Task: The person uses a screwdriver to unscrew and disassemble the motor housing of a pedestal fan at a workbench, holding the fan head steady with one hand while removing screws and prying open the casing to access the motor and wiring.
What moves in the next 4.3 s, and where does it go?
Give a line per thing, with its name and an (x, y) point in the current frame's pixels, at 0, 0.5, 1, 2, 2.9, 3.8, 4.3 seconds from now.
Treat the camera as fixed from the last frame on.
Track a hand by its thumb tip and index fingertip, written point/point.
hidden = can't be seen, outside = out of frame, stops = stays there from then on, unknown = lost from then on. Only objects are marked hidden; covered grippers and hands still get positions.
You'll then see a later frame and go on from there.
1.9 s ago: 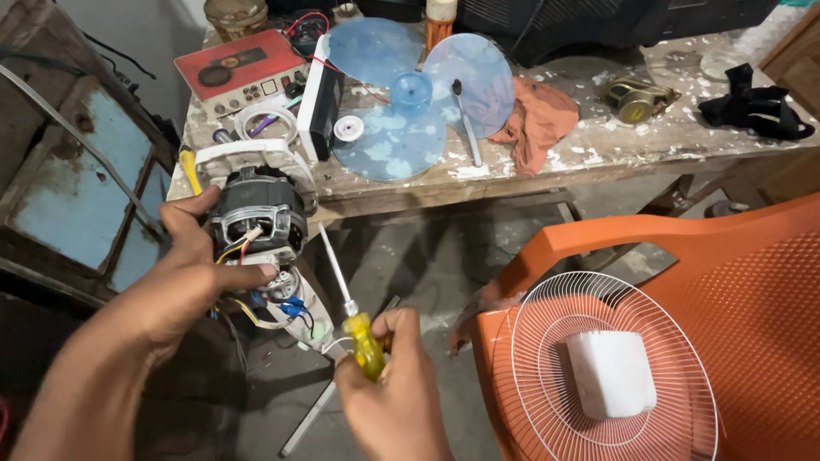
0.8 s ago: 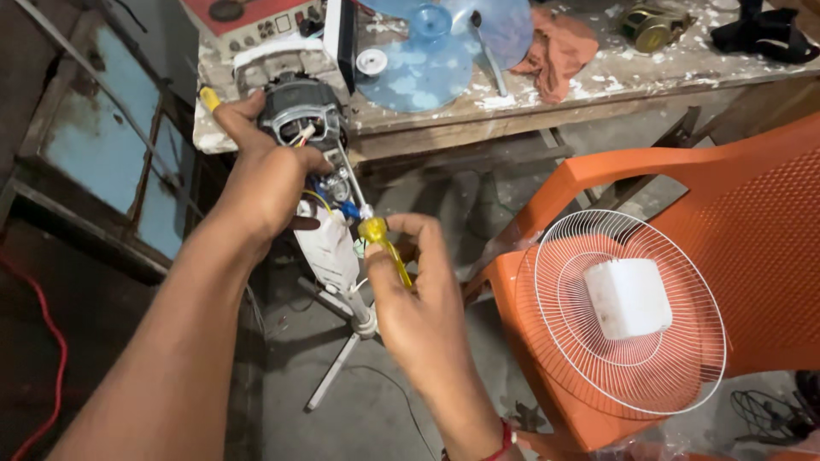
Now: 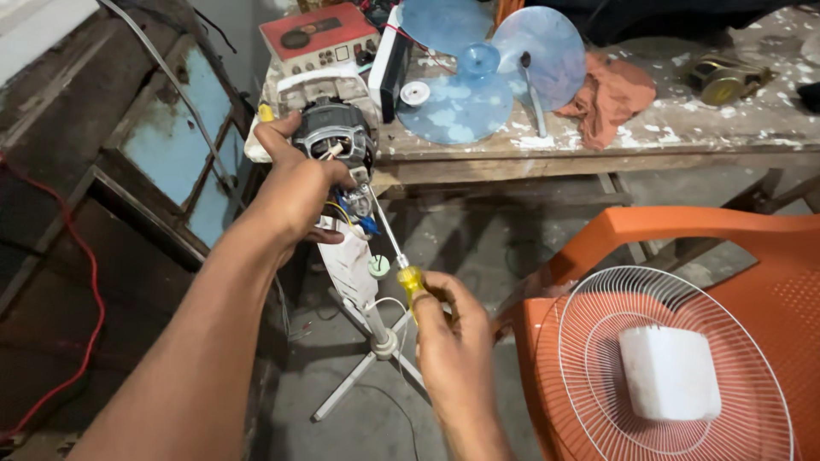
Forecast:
yellow-handled screwdriver: (406, 270) (402, 260) (403, 262) (416, 245) (414, 252) (398, 262) (404, 265)
right hand: (420, 295)/(408, 284) (416, 281)/(404, 270) (416, 283)/(403, 273) (421, 278)/(435, 252) (427, 252)/(426, 264) (403, 284)/(402, 282) (403, 288)/(405, 287)

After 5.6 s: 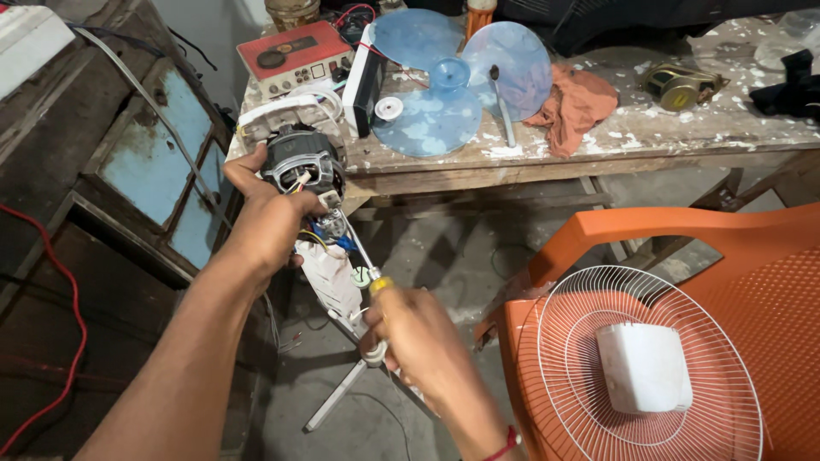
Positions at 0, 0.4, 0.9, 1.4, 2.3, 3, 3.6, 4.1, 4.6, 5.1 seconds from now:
yellow-handled screwdriver: (378, 280) (379, 272) (375, 277) (376, 279) (360, 281) (296, 302) (302, 308) (331, 302) (327, 216) (368, 190)
white pedestal fan with exposed motor: (301, 163) (301, 159) (299, 162) (299, 160) (298, 160) (287, 163) (289, 165) (287, 174) stops
left hand: (318, 203)/(254, 153) (315, 198)/(255, 153) (315, 201)/(254, 155) (315, 202)/(253, 153) (296, 197)/(231, 149) (254, 211)/(202, 154) (264, 215)/(211, 160) (254, 221)/(205, 159) (264, 208)/(214, 156) (278, 204)/(231, 154)
right hand: (377, 293)/(369, 311) (378, 294)/(377, 306) (378, 304)/(393, 286) (382, 292)/(373, 309) (367, 292)/(362, 296) (308, 303)/(291, 316) (283, 321)/(308, 318) (291, 299)/(297, 308) (291, 218)/(290, 221) (333, 195)/(335, 200)

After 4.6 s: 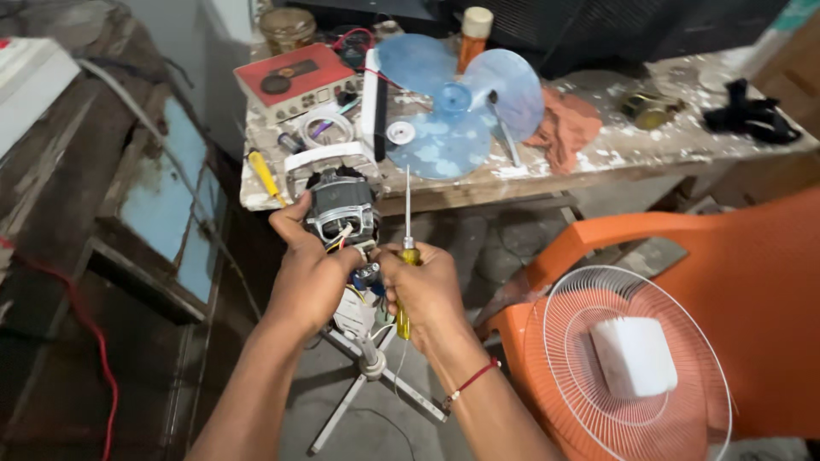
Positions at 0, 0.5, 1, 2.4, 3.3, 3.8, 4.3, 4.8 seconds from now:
yellow-handled screwdriver: (410, 252) (450, 228) (452, 134) (413, 125) (415, 131) (414, 132) (425, 122) (446, 119)
left hand: (355, 249)/(294, 200) (364, 244)/(309, 197) (364, 232)/(310, 190) (378, 180)/(379, 186) (380, 177)/(394, 183) (384, 176)/(394, 181) (386, 177)/(402, 185) (406, 179)/(414, 184)
right hand: (376, 256)/(375, 258) (422, 235)/(420, 238) (415, 146)/(400, 137) (406, 138)/(404, 135) (413, 146)/(408, 142) (410, 150)/(408, 143) (418, 134)/(417, 134) (443, 120)/(433, 128)

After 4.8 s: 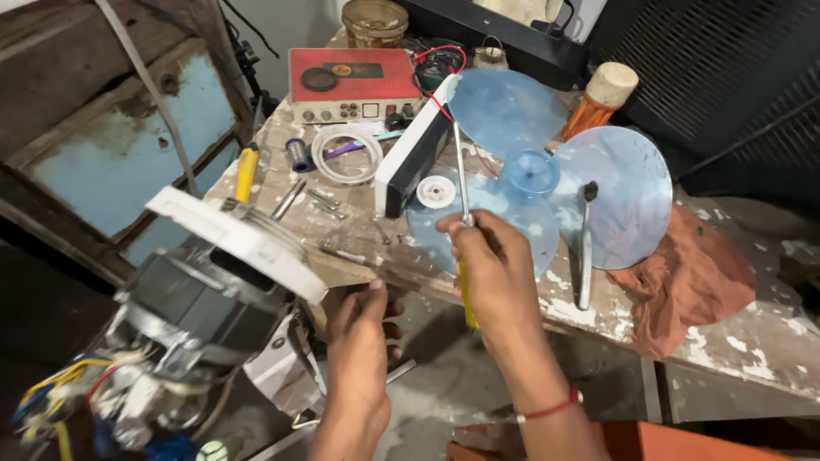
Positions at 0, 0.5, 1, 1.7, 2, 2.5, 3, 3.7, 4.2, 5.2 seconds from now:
yellow-handled screwdriver: (468, 228) (363, 427) outside outside outside outside outside outside outside outside
white pedestal fan with exposed motor: (205, 307) (205, 307) (205, 307) (211, 311) (224, 295) (222, 285) (210, 304) (183, 382) (256, 337) (254, 301)
left hand: (376, 287)/(390, 296) (331, 412)/(344, 422) outside outside outside (18, 460)/outside outside outside outside outside/(12, 437)
right hand: (460, 228)/(442, 232) (373, 439)/(358, 398) outside outside outside outside/(238, 459) outside outside outside outside

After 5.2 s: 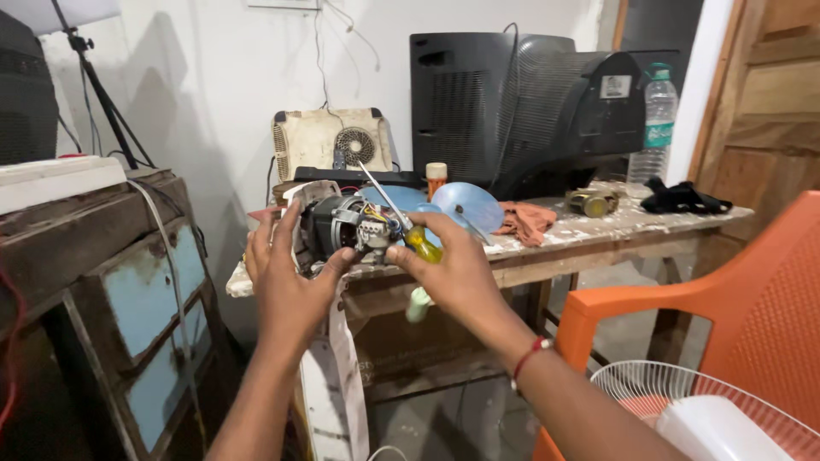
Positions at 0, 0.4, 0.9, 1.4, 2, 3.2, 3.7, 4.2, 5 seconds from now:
yellow-handled screwdriver: (411, 232) (412, 233) (407, 220) (399, 220) (402, 218) (430, 240) (432, 266) (428, 258) (434, 262)
white pedestal fan with exposed motor: (336, 227) (343, 219) (333, 214) (335, 213) (344, 211) (347, 212) stops
left hand: (349, 258)/(294, 208) (356, 250)/(308, 213) (331, 226)/(306, 212) (334, 236)/(303, 205) (352, 227)/(340, 197) (360, 233)/(347, 192) (361, 233)/(346, 196) (354, 229)/(345, 196) (360, 244)/(340, 198)
right hand: (392, 254)/(411, 221) (400, 250)/(408, 218) (380, 238)/(395, 214) (362, 238)/(389, 211) (364, 232)/(383, 217) (432, 257)/(434, 227) (439, 285)/(436, 252) (434, 276)/(433, 248) (442, 279)/(443, 254)

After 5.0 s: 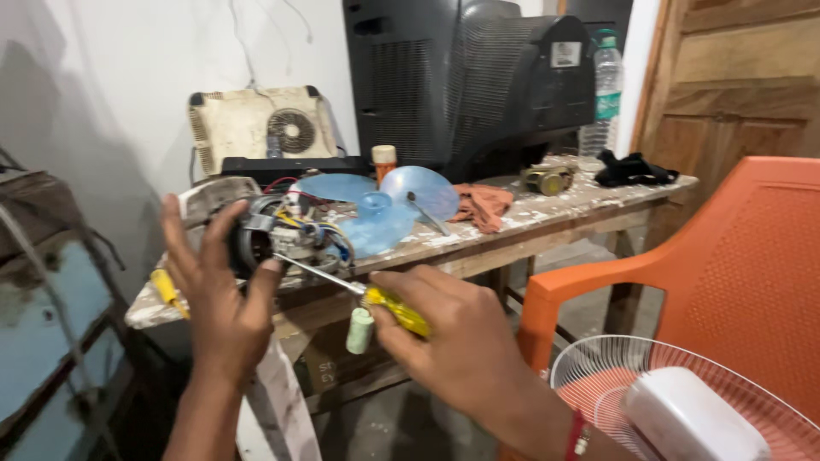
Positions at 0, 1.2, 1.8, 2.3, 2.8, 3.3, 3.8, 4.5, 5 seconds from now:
yellow-handled screwdriver: (366, 293) (354, 296) (359, 297) (363, 297) (358, 294) (342, 292) (353, 290) (356, 294) (346, 291)
white pedestal fan with exposed motor: (256, 234) (240, 240) stops
right hand: (377, 315)/(378, 282) (369, 323)/(360, 280) (373, 323)/(363, 279) (377, 323)/(369, 279) (372, 322)/(366, 285) (359, 330)/(350, 290) (374, 300)/(383, 278) (361, 330)/(386, 280) (369, 328)/(375, 276)

